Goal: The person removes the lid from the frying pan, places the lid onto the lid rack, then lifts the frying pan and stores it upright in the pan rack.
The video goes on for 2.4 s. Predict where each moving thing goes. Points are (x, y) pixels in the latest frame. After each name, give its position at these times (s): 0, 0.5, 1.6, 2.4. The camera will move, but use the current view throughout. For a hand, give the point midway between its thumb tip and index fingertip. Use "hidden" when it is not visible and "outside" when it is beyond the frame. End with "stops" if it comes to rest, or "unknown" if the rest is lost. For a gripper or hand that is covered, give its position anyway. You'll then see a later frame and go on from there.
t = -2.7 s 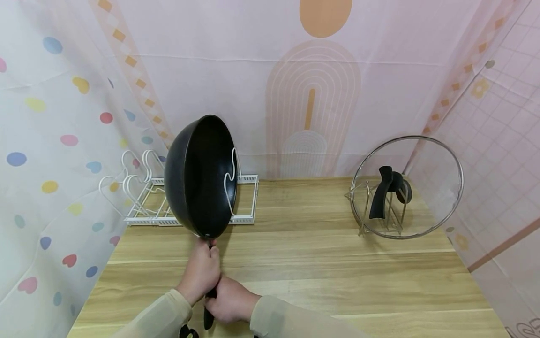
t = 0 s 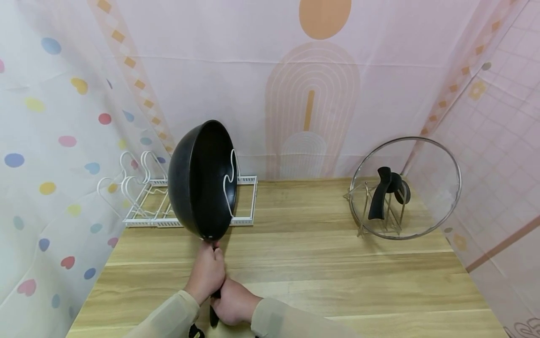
right hand: (201, 293) (200, 292) (214, 276) unknown

